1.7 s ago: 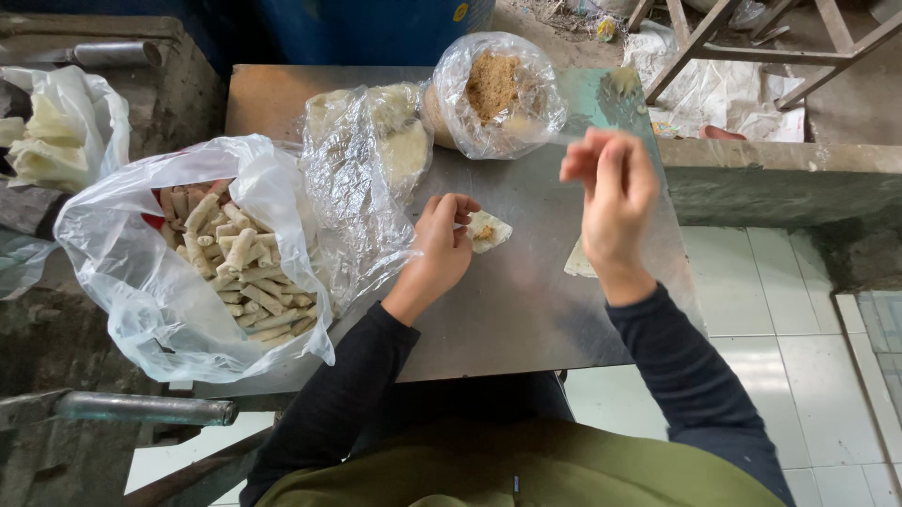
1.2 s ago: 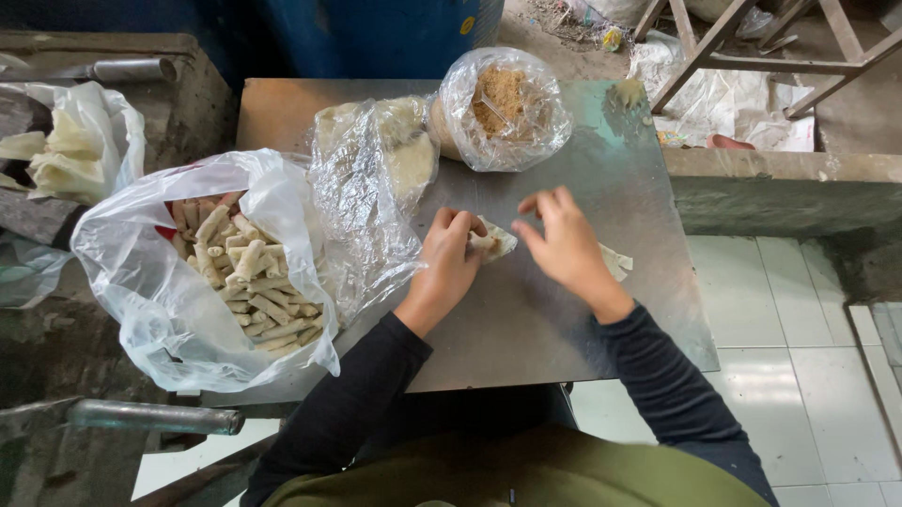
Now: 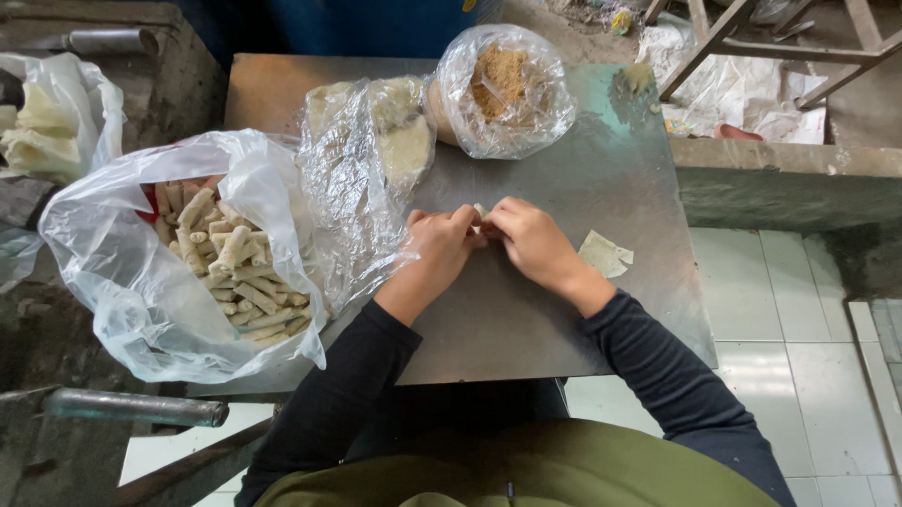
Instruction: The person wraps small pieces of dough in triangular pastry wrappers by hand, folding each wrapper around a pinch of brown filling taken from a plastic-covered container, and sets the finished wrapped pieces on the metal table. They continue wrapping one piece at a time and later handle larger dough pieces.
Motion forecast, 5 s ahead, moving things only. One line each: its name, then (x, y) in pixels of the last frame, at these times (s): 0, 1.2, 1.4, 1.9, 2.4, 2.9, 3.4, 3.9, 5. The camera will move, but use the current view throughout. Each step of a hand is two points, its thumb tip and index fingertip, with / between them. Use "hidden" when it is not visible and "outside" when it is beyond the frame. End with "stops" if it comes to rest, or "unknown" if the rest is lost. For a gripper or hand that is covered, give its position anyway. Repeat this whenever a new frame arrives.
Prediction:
small filled pastry wrapper: (479, 218) (479, 215) (480, 224) (479, 228) (479, 213) (513, 273) hidden hidden hidden
small torn pastry wrapper: (605, 255) (605, 255) (605, 255) (605, 255) (605, 255) (611, 254) (499, 230) (499, 230) (500, 240)
small clear plastic spoon: (492, 89) (492, 89) (492, 89) (492, 89) hidden hidden hidden (497, 78) (558, 146)
left hand: (472, 235)/(470, 226) (473, 223)/(469, 225) (474, 231)/(466, 228) (471, 231)/(466, 235) (474, 207)/(467, 203) (493, 278)/(487, 266) (211, 198)/(189, 194) (485, 252)/(471, 247) (477, 241)/(469, 230)
right hand: (494, 231)/(486, 224) (490, 221)/(492, 216) (487, 222)/(493, 217) (490, 232)/(495, 227) (529, 200)/(541, 193) (593, 266)/(601, 265) (504, 180)/(508, 178) (501, 83)/(506, 72) (618, 135)/(599, 139)

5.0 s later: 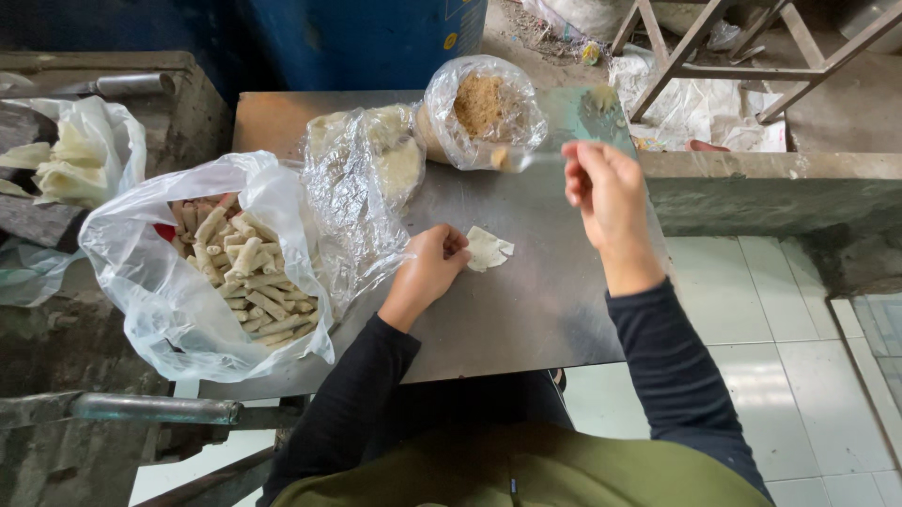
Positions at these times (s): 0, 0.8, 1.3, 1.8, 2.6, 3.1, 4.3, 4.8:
small clear plastic spoon: (533, 159) (500, 266) (513, 254) (477, 114) stops
left hand: (467, 252)/(459, 243) (459, 254)/(452, 239) (454, 248)/(459, 241) (472, 259)/(466, 244) (475, 277)/(470, 258) (476, 257)/(468, 253) stops
right hand: (586, 149)/(570, 154) (533, 286)/(517, 274) (545, 263)/(537, 256) (507, 119)/(515, 101) (490, 268)/(489, 251) (493, 264)/(485, 254) (488, 264)/(492, 252) (487, 257)/(490, 248)

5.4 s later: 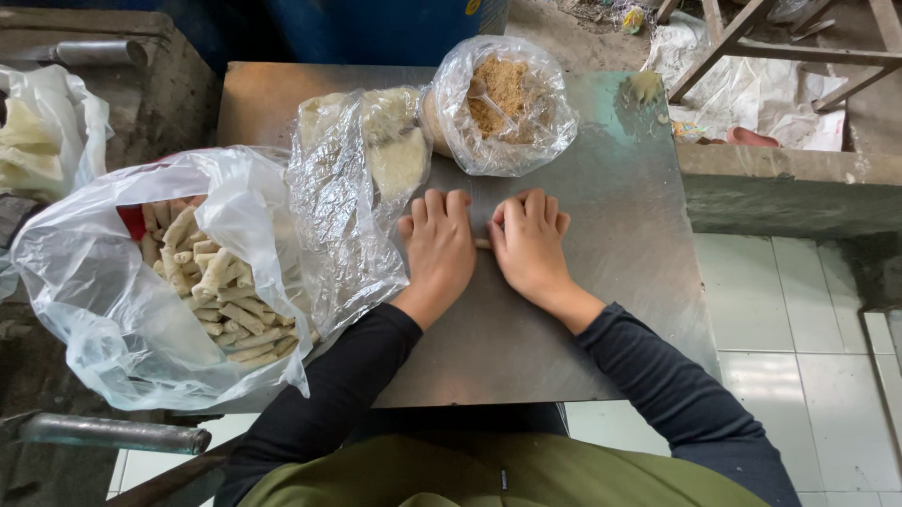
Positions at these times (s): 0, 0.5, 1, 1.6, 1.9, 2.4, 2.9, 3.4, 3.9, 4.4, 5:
small torn pastry wrapper: (482, 244) (486, 235) (477, 227) (291, 295) hidden hidden hidden hidden hidden hidden hidden
clear plastic bag of pastry wrappers: (357, 187) (357, 187) (357, 187) (357, 187) (357, 187) (361, 185) (374, 191) (362, 195) (354, 195) (360, 193) (394, 163)
left hand: (460, 218)/(464, 201) (459, 242)/(478, 230) (476, 229)/(474, 226) (272, 328)/(255, 318) (197, 260)/(134, 236) (323, 176)/(313, 175) (391, 194)/(382, 179) (374, 241)/(374, 214) (379, 242)/(377, 216) (365, 235)/(344, 188) (486, 262)/(481, 235)
right hand: (491, 229)/(498, 220) (521, 239)/(490, 234) (516, 234)/(484, 228) (489, 324)/(472, 319) (459, 300)/(428, 266) (533, 181)/(537, 168) (445, 229)/(465, 176) (354, 179)/(356, 133) (410, 158)/(417, 139) (380, 145)/(383, 123) (435, 154)/(421, 133)

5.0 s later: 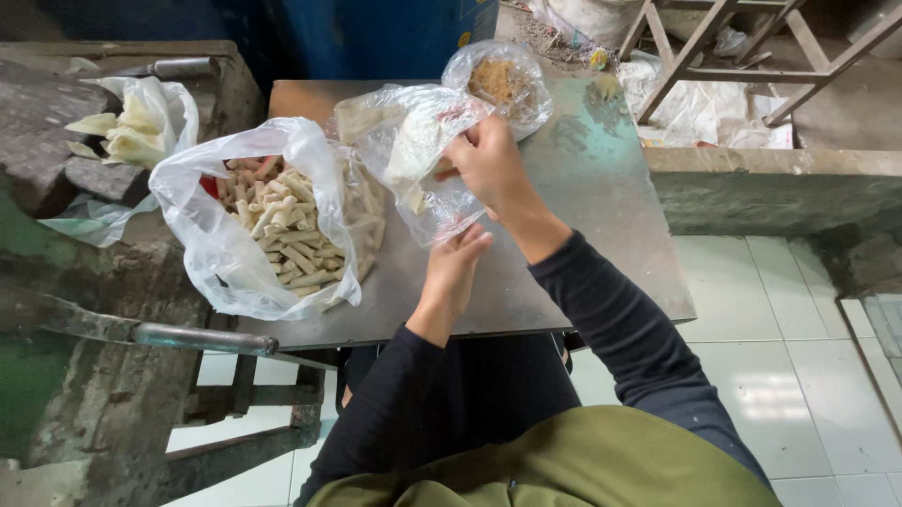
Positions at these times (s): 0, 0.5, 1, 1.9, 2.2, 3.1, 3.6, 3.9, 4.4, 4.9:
clear plastic bag of pastry wrappers: (413, 148) (396, 145) (391, 155) (389, 169) stops
thick stack of triangular wrappers: (420, 152) (534, 151) (610, 143) (525, 128) (618, 179) (524, 223) stops
thin triangular pastry wrapper piece: hidden hidden hidden (569, 251) (367, 158) (487, 183) (496, 195) (493, 197) (496, 210) (495, 217)
left hand: (488, 238)/(482, 217) (428, 187)/(423, 183) (422, 195)/(425, 188) (539, 235)/(538, 228) (353, 149)/(358, 147) (477, 180)/(484, 171) (487, 201)/(490, 195) (488, 205)/(483, 201) (482, 208)/(488, 205) (485, 208)/(491, 208)
right hand: (445, 139)/(433, 124) (555, 154)/(552, 119) (630, 155)/(641, 113) (555, 129)/(534, 110) (645, 186)/(629, 164) (519, 187)/(529, 172) (506, 186)/(509, 171) (506, 194)/(513, 182) (508, 196)/(507, 179) (505, 202)/(504, 188)

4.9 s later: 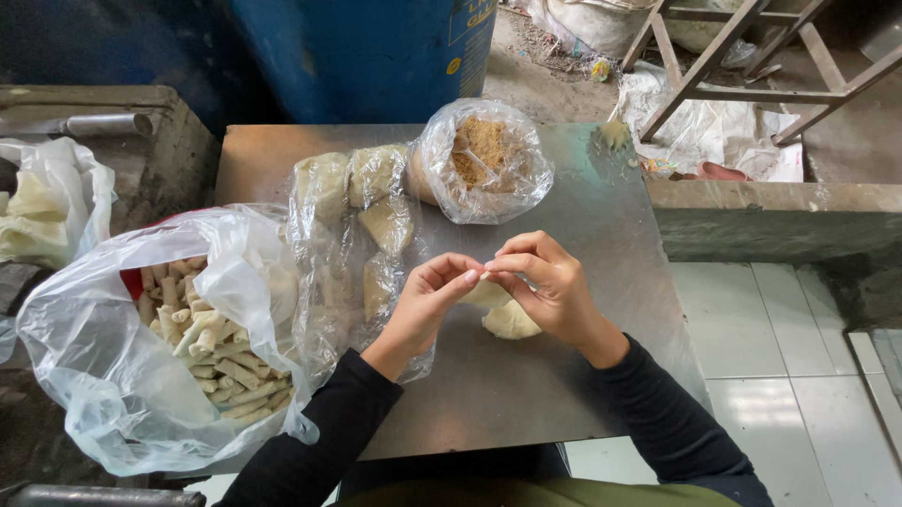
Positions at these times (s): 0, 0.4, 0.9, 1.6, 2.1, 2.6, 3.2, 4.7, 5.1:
thin triangular pastry wrapper piece: (483, 290) (482, 290) (467, 281) (477, 275) (478, 282) (479, 283) (479, 285) (565, 199) (565, 200)
left hand: (472, 275)/(479, 272) (471, 274)/(477, 270) (441, 265)/(450, 269) (469, 273)/(465, 262) (470, 280)/(466, 270) (472, 280)/(468, 270) (470, 282)/(468, 271) (489, 302)/(482, 278) (489, 304)/(483, 279)
right hand: (495, 275)/(493, 264) (494, 276)/(492, 265) (495, 300)/(492, 299) (563, 180)/(559, 168) (563, 184)/(568, 174) (566, 187)/(572, 178) (574, 185)/(582, 175) (578, 190)/(581, 184) (581, 191)/(581, 186)

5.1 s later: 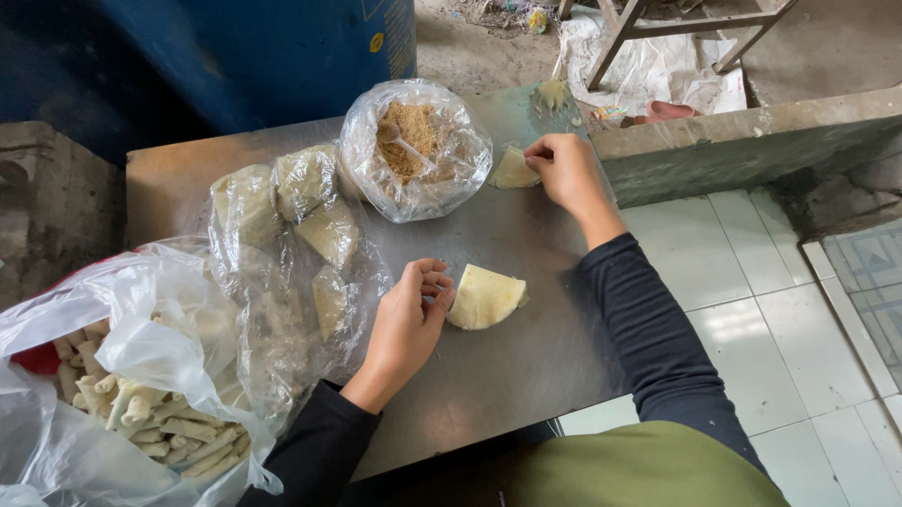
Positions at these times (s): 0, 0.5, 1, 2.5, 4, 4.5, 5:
thick stack of triangular wrappers: (483, 297) (483, 297) (480, 297) (465, 293) (450, 290) (455, 293) (445, 286)
single translucent pastry wrapper: hidden hidden hidden (501, 230) (522, 178) stops
left hand: (450, 293)/(440, 267) (452, 294)/(440, 267) (469, 318)/(447, 277) (461, 301)/(470, 288) (412, 266)/(466, 276) (435, 280)/(470, 286) (460, 313)/(466, 284)
right hand: (527, 157)/(527, 151) (527, 159)/(527, 151) (483, 295)/(481, 263) (516, 214)/(507, 210) (482, 319)/(472, 298) (489, 309)/(478, 301) (471, 307)/(469, 294)

